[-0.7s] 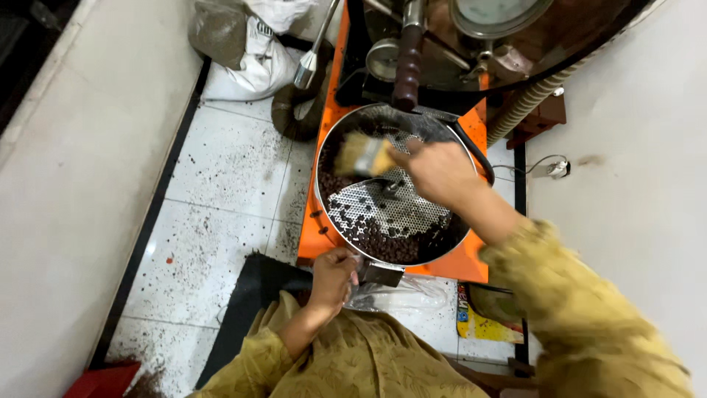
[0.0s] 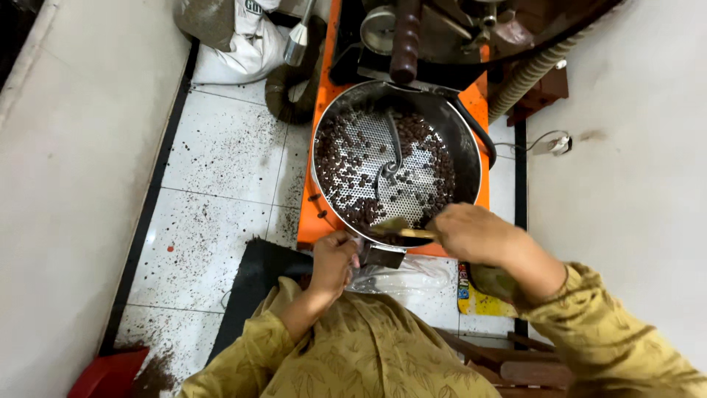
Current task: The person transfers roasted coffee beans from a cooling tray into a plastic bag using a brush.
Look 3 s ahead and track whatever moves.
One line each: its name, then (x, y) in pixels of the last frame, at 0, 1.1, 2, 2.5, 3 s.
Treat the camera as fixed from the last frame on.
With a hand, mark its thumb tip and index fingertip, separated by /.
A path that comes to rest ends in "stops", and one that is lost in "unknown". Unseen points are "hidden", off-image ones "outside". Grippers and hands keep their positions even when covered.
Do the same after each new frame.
wooden-handled brush: (402, 231) (387, 227) (409, 229) (404, 233) (409, 237)
right hand: (447, 231)/(450, 247) (420, 219)/(425, 224) (450, 230)/(453, 239) (438, 222)/(447, 235) (440, 228)/(439, 238)

